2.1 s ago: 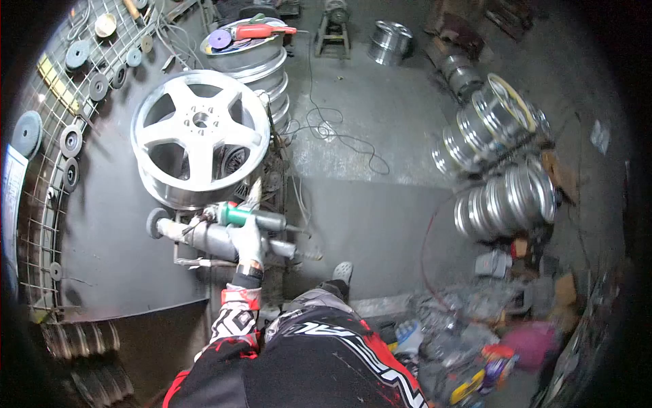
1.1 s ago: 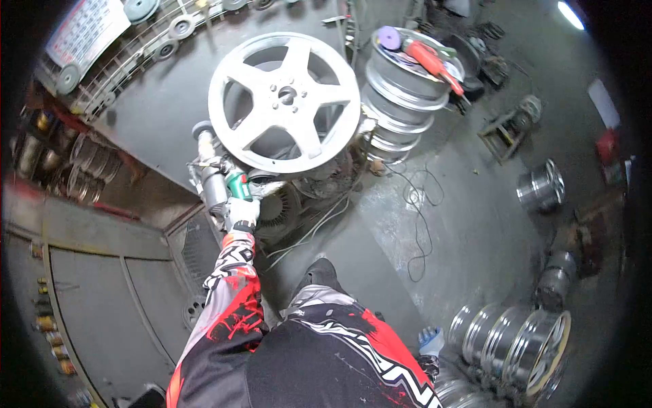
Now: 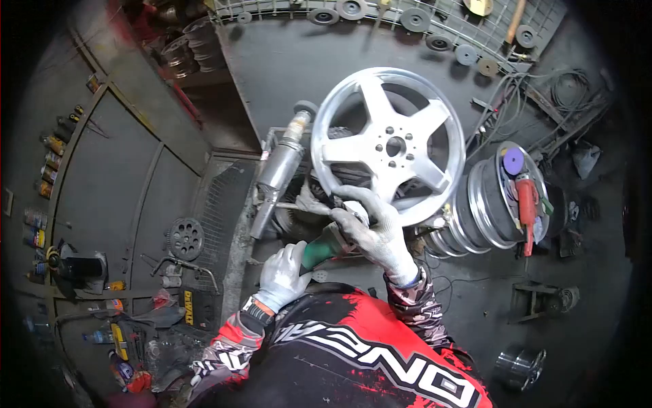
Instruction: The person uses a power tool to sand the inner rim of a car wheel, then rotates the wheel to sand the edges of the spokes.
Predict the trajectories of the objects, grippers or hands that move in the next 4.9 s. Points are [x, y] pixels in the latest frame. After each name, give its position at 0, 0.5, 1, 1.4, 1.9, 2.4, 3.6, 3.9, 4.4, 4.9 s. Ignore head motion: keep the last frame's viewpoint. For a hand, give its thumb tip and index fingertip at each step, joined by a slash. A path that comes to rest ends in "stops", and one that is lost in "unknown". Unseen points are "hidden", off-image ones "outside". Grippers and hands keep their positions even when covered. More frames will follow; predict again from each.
green angle grinder with sanding bit: [320, 249] [398, 273] [405, 289] [476, 287] [456, 288] [448, 289] [486, 296] [501, 243] [483, 162] [481, 173]
left hand: [309, 272]/[304, 241] [364, 286]/[378, 258] [386, 302]/[400, 275] [460, 310]/[464, 274] [438, 311]/[446, 274] [421, 312]/[430, 280] [355, 228]/[352, 228] [310, 198]/[314, 200] [311, 165]/[313, 178] [318, 141]/[318, 152]
right hand: [338, 216]/[341, 190] [446, 258]/[447, 249] [467, 283]/[476, 262] [484, 286]/[481, 266] [472, 282]/[475, 265] [479, 288]/[473, 268] [512, 294]/[500, 275] [529, 236]/[510, 218] [506, 150]/[483, 141] [506, 164]/[485, 152]

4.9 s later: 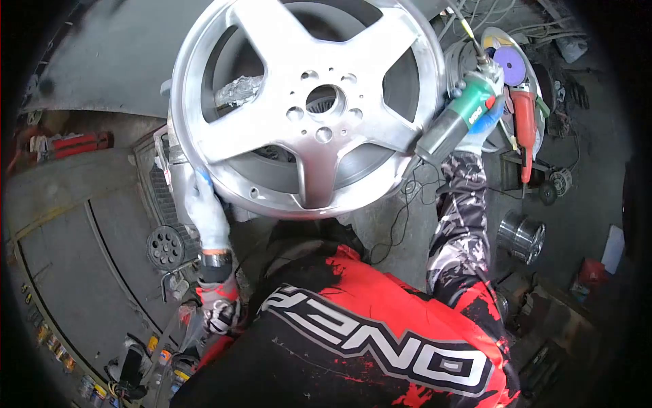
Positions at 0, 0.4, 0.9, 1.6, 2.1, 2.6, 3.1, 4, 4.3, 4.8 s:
green angle grinder with sanding bit: [467, 108] [457, 168] [457, 208] [429, 222] [417, 221] [411, 220] [412, 218] [403, 219] stops
silver five-spoke car wheel: [321, 102] [356, 95] [389, 81] stops
left hand: [199, 167]/[210, 168] [224, 56]/[212, 70] [406, 205]/[404, 196] [445, 195]/[442, 191] [434, 191]/[433, 190] [430, 188]/[429, 189] [428, 187]/[429, 188] [420, 193]/[423, 190] stops
right hand: [507, 99]/[471, 73] [486, 162]/[461, 140] [478, 210]/[463, 188] [437, 209]/[444, 192] [429, 204]/[430, 192] [422, 205]/[422, 195] [420, 201]/[426, 192] [411, 202]/[423, 195] [415, 204]/[421, 195] [417, 203]/[415, 196]

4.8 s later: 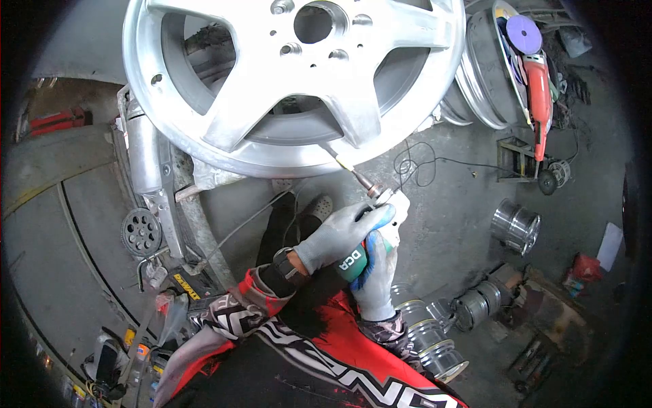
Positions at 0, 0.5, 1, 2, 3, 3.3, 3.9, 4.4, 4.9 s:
green angle grinder with sanding bit: [354, 259] [363, 256] [368, 257] [370, 259] [346, 260] [357, 253] [350, 253] stops
left hand: [382, 212]/[388, 210] [393, 213]/[397, 210] [395, 211]/[396, 210] [402, 215]/[390, 214] [372, 211]/[374, 208] [389, 209]/[396, 205] [379, 205]/[390, 205] [372, 205]/[386, 207] [372, 207]/[386, 202]
right hand: [373, 232]/[373, 217] [385, 230]/[389, 213] [390, 229]/[385, 215] [386, 234]/[382, 218] [361, 234]/[373, 213] [378, 226]/[385, 210] [367, 225]/[385, 209] [361, 227]/[378, 210] [362, 224]/[384, 209]

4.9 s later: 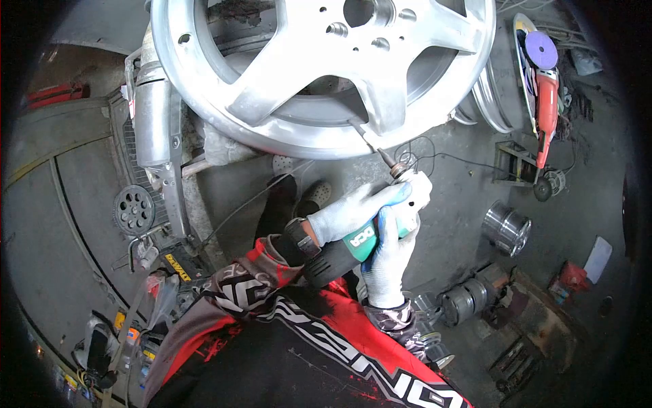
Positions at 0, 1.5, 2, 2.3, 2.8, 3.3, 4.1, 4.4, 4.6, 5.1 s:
left hand: [394, 195]/[404, 191] [401, 192]/[407, 193] [410, 192]/[415, 190] [405, 203]/[409, 195] [404, 199]/[411, 194] [399, 203]/[409, 192] [409, 186]/[416, 194] [401, 187]/[408, 193] [408, 185]/[413, 193] [400, 185]/[410, 190]

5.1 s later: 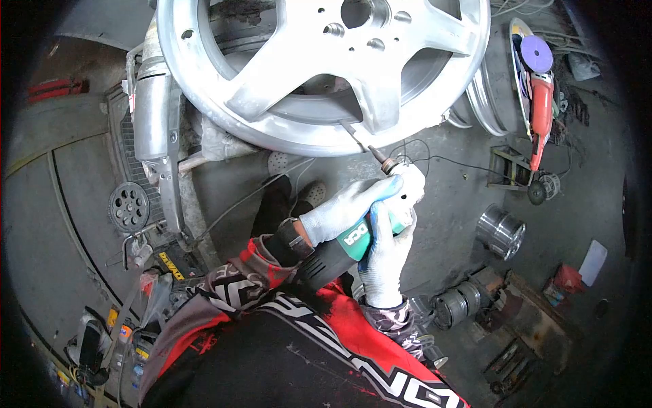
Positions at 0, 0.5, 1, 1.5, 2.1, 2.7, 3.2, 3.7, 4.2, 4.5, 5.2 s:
green angle grinder with sanding bit: [357, 237] [365, 236] [363, 239] [356, 240] [358, 244] [364, 245] [348, 249] [337, 254] [456, 281] [485, 234] [461, 138]
left hand: [393, 182]/[403, 188] [406, 187]/[413, 195] [404, 193]/[411, 196] [381, 206]/[394, 191] [390, 202]/[389, 200] [402, 209]/[390, 206] [384, 206]/[374, 212] [375, 209]/[361, 215] [216, 132]/[229, 124] [77, 25]/[88, 18] outside
right hand: [375, 206]/[397, 193] [386, 209]/[400, 196] [382, 213]/[393, 200] [381, 214]/[386, 200] [380, 220]/[384, 205] [378, 226]/[391, 211] [372, 224]/[375, 209] [349, 235]/[358, 217] [488, 287]/[480, 247] [513, 239]/[502, 210] [488, 149]/[467, 116]

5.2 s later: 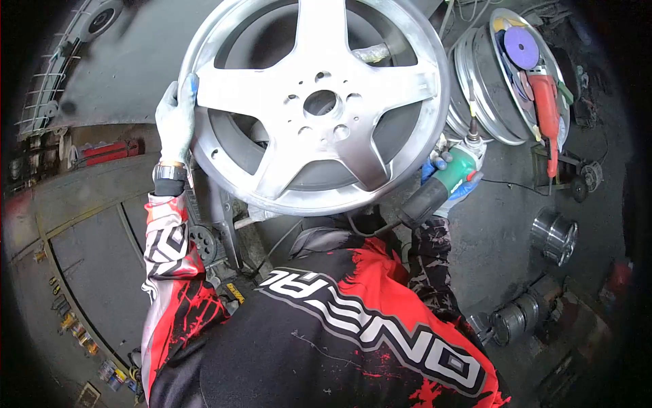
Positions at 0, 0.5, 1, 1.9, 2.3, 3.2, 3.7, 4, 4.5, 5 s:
green angle grinder with sanding bit: [453, 171] [476, 105] [495, 104] [446, 268] [426, 261] [449, 241] [443, 233] [438, 233] stops
left hand: [192, 73]/[191, 92] [200, 154]/[209, 155] [253, 197]/[257, 197] [420, 286]/[425, 258] [380, 247]/[394, 236] [420, 244]/[406, 225] [412, 236]/[398, 217] [423, 241]/[393, 222] stops
right hand: [483, 175]/[456, 148] [515, 101]/[478, 73] [537, 100]/[499, 66] [422, 285]/[440, 259] [415, 270]/[423, 240] [472, 244]/[457, 219] [466, 241]/[450, 212] [463, 242]/[447, 213] [455, 245]/[440, 215] [456, 243]/[442, 213]

